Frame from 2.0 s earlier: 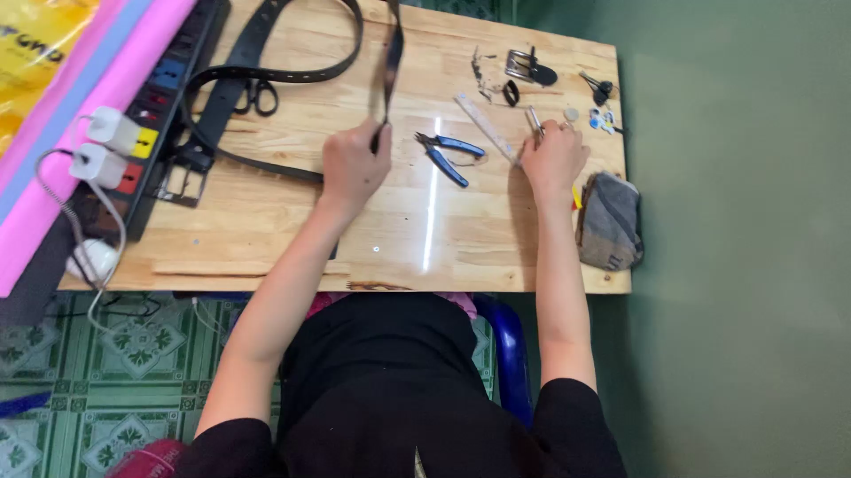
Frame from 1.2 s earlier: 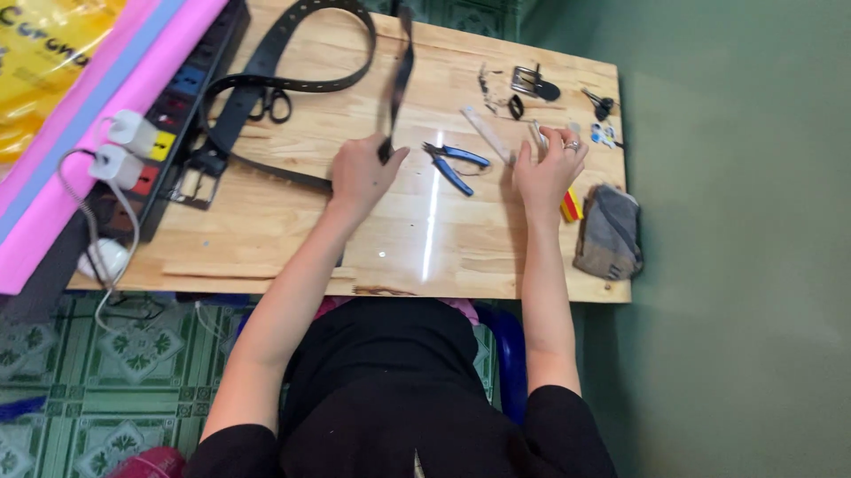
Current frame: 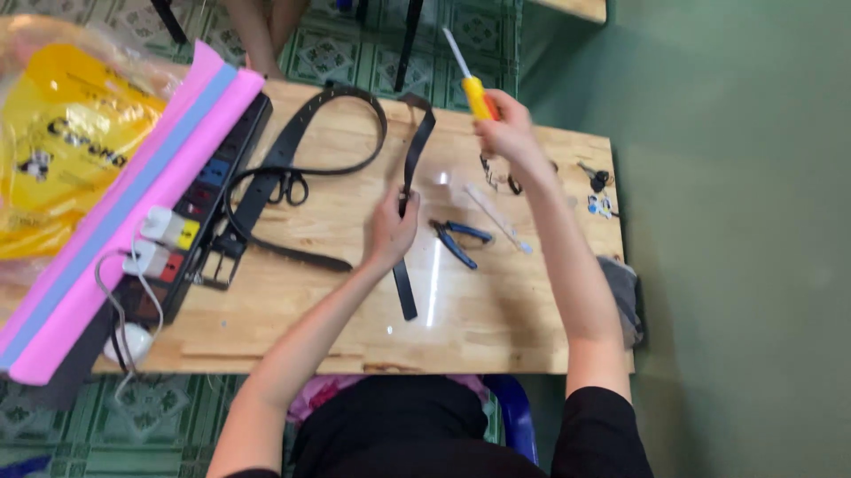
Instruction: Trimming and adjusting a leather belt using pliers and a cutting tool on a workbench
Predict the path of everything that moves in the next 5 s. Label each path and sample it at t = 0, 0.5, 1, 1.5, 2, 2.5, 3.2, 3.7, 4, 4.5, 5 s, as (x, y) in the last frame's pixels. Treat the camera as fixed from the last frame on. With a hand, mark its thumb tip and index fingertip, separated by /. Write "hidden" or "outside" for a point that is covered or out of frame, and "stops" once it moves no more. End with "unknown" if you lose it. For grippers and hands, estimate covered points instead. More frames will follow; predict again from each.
narrow black leather belt strap without buckle: (404, 197) (395, 162) (398, 163) (397, 165) (397, 172) (394, 173) (393, 173) (387, 185) (391, 186) (386, 160) (400, 181)
yellow and red screwdriver: (472, 86) outside outside outside outside hidden hidden hidden hidden hidden hidden
left hand: (414, 194)/(414, 196) (403, 162)/(404, 166) (409, 165)/(406, 163) (404, 170)/(403, 166) (404, 176)/(402, 172) (403, 175)/(401, 171) (401, 174)/(398, 171) (403, 186)/(399, 176) (408, 184)/(404, 170) (387, 160)/(388, 159) (397, 166)/(402, 177)
right hand: (478, 127)/(479, 96) outside outside outside outside outside outside outside outside outside (466, 183)/(456, 181)

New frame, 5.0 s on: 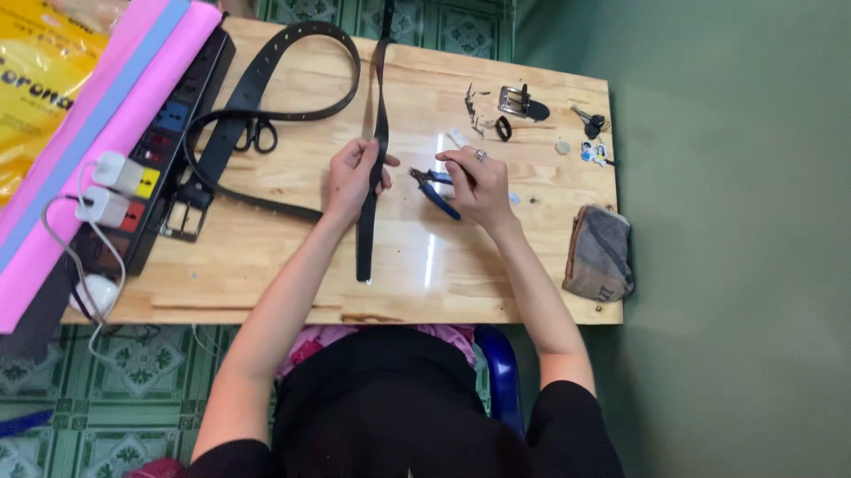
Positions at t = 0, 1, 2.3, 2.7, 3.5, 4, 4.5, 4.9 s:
narrow black leather belt strap without buckle: (378, 157) (419, 174) (421, 184) (409, 184) (392, 194) (400, 204) (374, 179) (370, 178)
small green-handled screwdriver: (459, 165) (457, 207) (451, 212) (444, 212) (421, 210) stops
left hand: (373, 139)/(380, 152) (414, 175)/(423, 165) (419, 200)/(426, 190) (413, 200)/(420, 189) (399, 206)/(402, 204) (404, 218)/(407, 216) (381, 192)/(380, 194) (380, 192)/(381, 188)
right hand: (449, 162)/(438, 159) (450, 185)/(441, 181) (442, 199)/(434, 193) (430, 199)/(424, 194) unknown

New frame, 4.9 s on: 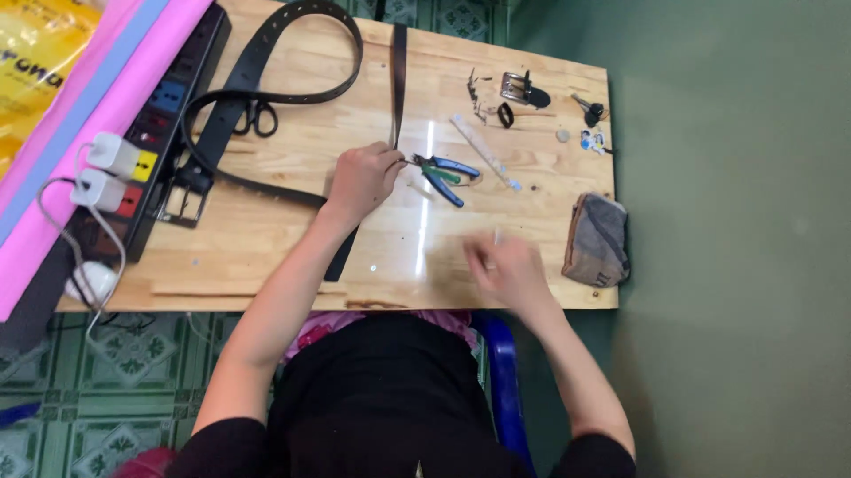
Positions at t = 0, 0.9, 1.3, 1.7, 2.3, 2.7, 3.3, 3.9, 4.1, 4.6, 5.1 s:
narrow black leather belt strap without buckle: (394, 150) (408, 150) (411, 156) (416, 159) (412, 157) (415, 158) (408, 145) (411, 151) stops
left hand: (402, 164)/(403, 160) (408, 161)/(409, 149) (410, 165)/(412, 156) (413, 170)/(415, 161) (412, 169)/(414, 160) (415, 167)/(416, 160) (407, 145)/(407, 138) (412, 154)/(411, 144) (407, 139)/(410, 145) (406, 144)/(406, 148) (404, 151)/(406, 150)
right hand: (468, 258)/(470, 253) (430, 160)/(432, 158) (434, 166)/(435, 170) (434, 173)/(432, 173) (434, 173)/(433, 173) (431, 174)/(431, 170) (435, 160)/(429, 156) (432, 170)/(424, 165) (433, 167)/(427, 161) (429, 167)/(426, 163) (427, 175)/(422, 177)

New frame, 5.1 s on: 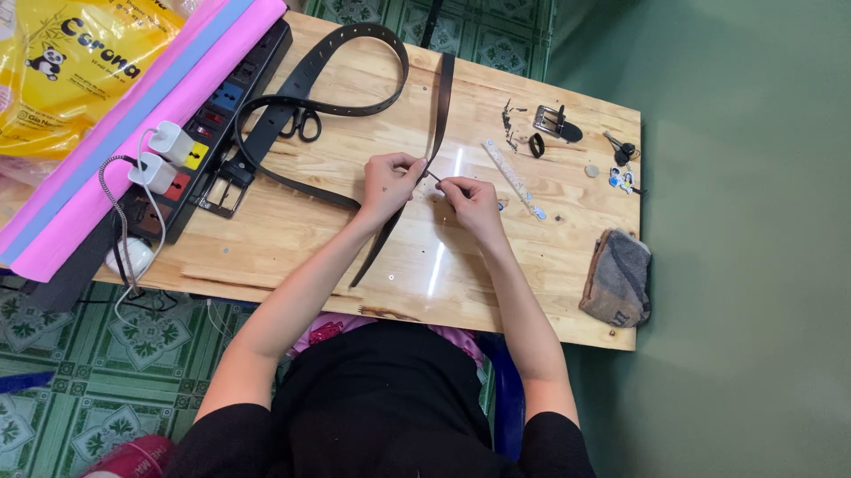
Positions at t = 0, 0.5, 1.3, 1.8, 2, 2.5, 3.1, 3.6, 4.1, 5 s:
narrow black leather belt strap without buckle: (425, 166) (419, 160) (421, 160) (428, 168) (430, 169) (428, 165) (445, 173) (442, 171) (443, 171) (450, 175)
left hand: (421, 162)/(424, 162) (416, 155)/(420, 158) (418, 157)/(420, 159) (425, 163)/(428, 166) (425, 161)/(427, 164) (425, 160)/(426, 163) (431, 160)/(437, 161) (447, 179)/(443, 166) (449, 184)/(436, 147) (461, 189)/(440, 138)
right hand: (443, 186)/(438, 188) (442, 177)/(444, 169) (440, 178)/(443, 172) (445, 183)/(440, 185) (446, 183)/(443, 183) (444, 179)/(444, 181) (451, 171)/(442, 176) (444, 178)/(444, 173) (453, 177)/(448, 170) (456, 177)/(447, 179)

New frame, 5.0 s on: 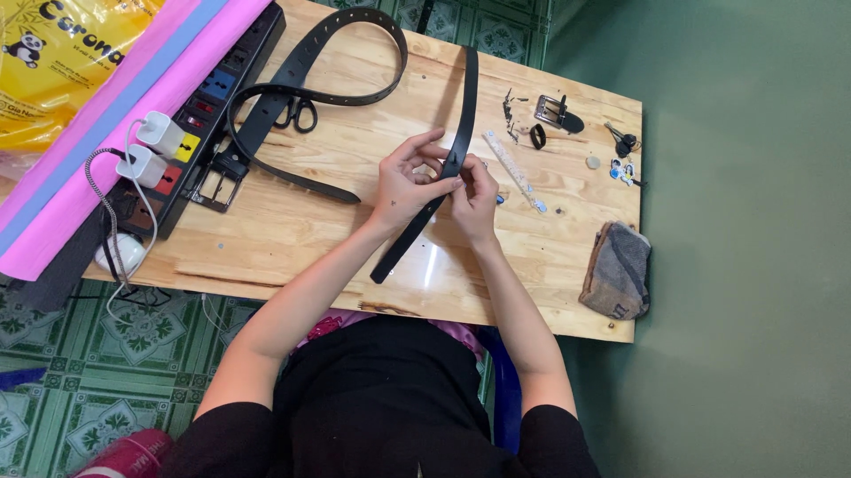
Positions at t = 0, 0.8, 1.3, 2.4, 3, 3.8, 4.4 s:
narrow black leather belt strap without buckle: (451, 167) (449, 168) (452, 170) (439, 165) (438, 162) (440, 157) (426, 167)
small green-handled screwdriver: hidden (466, 183) (469, 185) (463, 182) (469, 177) (468, 193) (494, 169)
left hand: (462, 182)/(440, 129) (456, 182)/(460, 151) (450, 180)/(461, 153) (439, 156)/(448, 150) (440, 155)/(448, 145) (430, 160)/(437, 154) (436, 177)/(435, 135)
right hand: (457, 170)/(447, 171) (453, 173)/(447, 175) (454, 174)/(451, 182) (453, 172)/(449, 175) (456, 166)/(456, 165) (461, 193)/(456, 201) (479, 162)/(471, 165)

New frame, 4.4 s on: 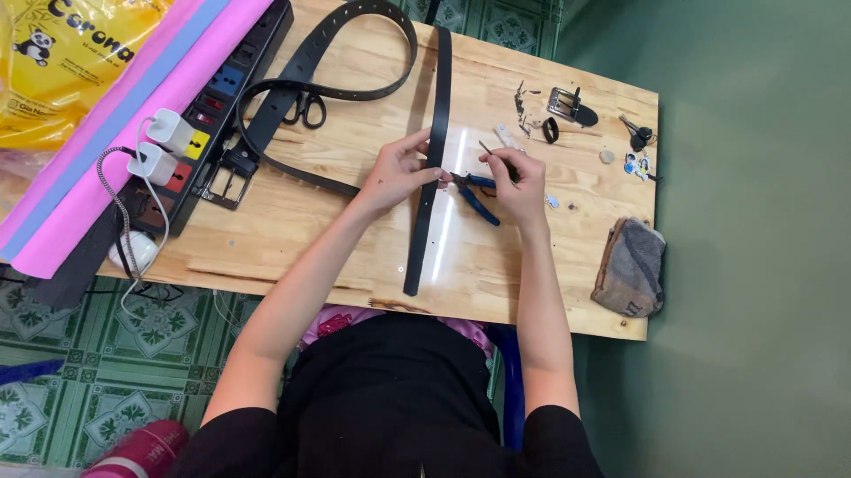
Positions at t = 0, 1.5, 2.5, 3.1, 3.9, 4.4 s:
small green-handled screwdriver: (504, 163) (463, 179) (457, 178) stops
left hand: (444, 172)/(443, 129) (430, 164)/(437, 152) (428, 162)/(432, 152) stops
right hand: (488, 156)/(480, 159) (449, 173)/(445, 172) (442, 175)/(444, 165) (445, 172)/(443, 167) (442, 175)/(441, 160) (454, 164)/(443, 168)

